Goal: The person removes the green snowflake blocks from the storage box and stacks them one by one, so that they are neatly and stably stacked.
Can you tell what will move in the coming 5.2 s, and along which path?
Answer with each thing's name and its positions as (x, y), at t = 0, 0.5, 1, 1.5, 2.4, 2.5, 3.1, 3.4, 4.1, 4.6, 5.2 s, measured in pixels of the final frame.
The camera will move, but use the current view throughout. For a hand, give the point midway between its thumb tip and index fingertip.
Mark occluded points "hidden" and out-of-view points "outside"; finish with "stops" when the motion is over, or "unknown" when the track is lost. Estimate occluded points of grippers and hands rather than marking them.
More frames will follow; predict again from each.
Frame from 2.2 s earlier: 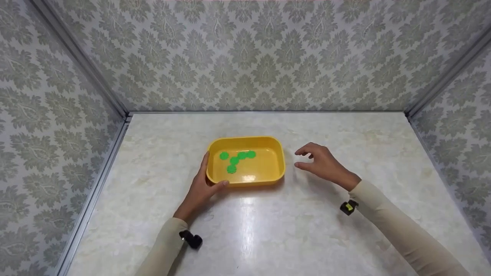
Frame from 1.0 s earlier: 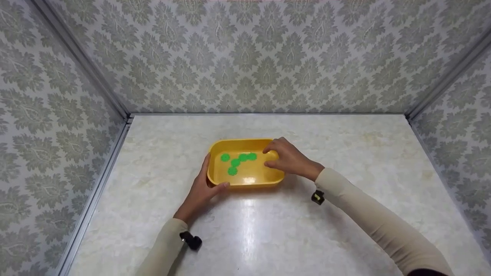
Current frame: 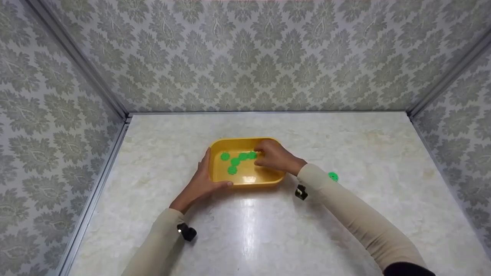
green snowflake block: (252, 155) (252, 155) (252, 156) (250, 162) (259, 163) (262, 164) (279, 165) (285, 164) (297, 162) (307, 164) (324, 167)
right hand: (250, 158) (255, 159) (252, 160) (247, 163) (255, 163) (258, 164) (274, 165) (280, 165) (292, 163) (303, 164) (318, 167)

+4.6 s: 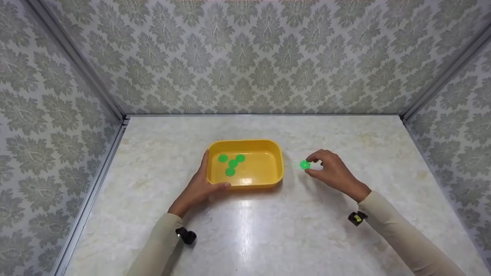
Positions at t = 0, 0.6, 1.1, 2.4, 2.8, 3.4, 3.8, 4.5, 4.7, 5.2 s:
green snowflake block: (305, 165) (321, 168) (328, 174) (329, 178) stops
right hand: (300, 165) (315, 169) (323, 173) (325, 177) (325, 177) (323, 173) (313, 164) (290, 156) (284, 155) (269, 156)

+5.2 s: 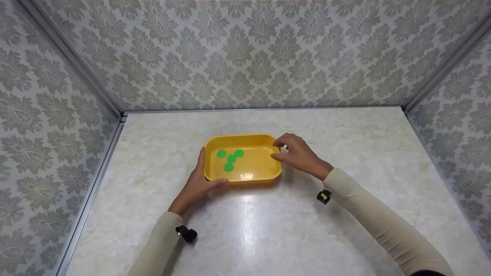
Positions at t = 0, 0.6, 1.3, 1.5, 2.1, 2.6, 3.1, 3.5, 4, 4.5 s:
right hand: (267, 151) (251, 151) (240, 156) (238, 156) (240, 159) (239, 159) (235, 157) stops

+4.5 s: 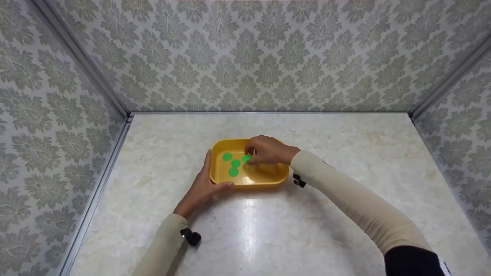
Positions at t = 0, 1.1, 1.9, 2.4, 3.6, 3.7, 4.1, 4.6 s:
green snowflake block: (246, 159) (272, 161) (294, 164) (310, 170) (329, 175) (329, 174) (333, 174) (335, 176)
right hand: (242, 159) (268, 162) (289, 166) (304, 171) (322, 175) (323, 175) (326, 175) (329, 176)

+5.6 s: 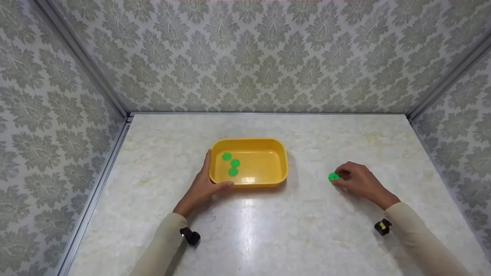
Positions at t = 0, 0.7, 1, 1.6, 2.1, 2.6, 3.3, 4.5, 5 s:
right hand: (328, 176) (323, 170) (318, 168) (305, 163) (294, 160) (283, 160) (268, 159) (249, 164) (242, 168)

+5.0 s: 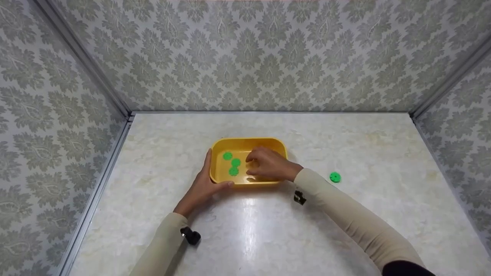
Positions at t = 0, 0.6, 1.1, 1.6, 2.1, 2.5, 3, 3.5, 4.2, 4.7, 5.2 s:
green snowflake block: (233, 171) (233, 171) (233, 172) (235, 173) (243, 169) (252, 166) (259, 163) (268, 161) (289, 160) (301, 162) (313, 165)
right hand: (243, 167) (236, 173) (228, 173) (230, 173) (238, 170) (246, 165) (253, 163) (262, 161) (283, 160) (294, 163) (306, 166)

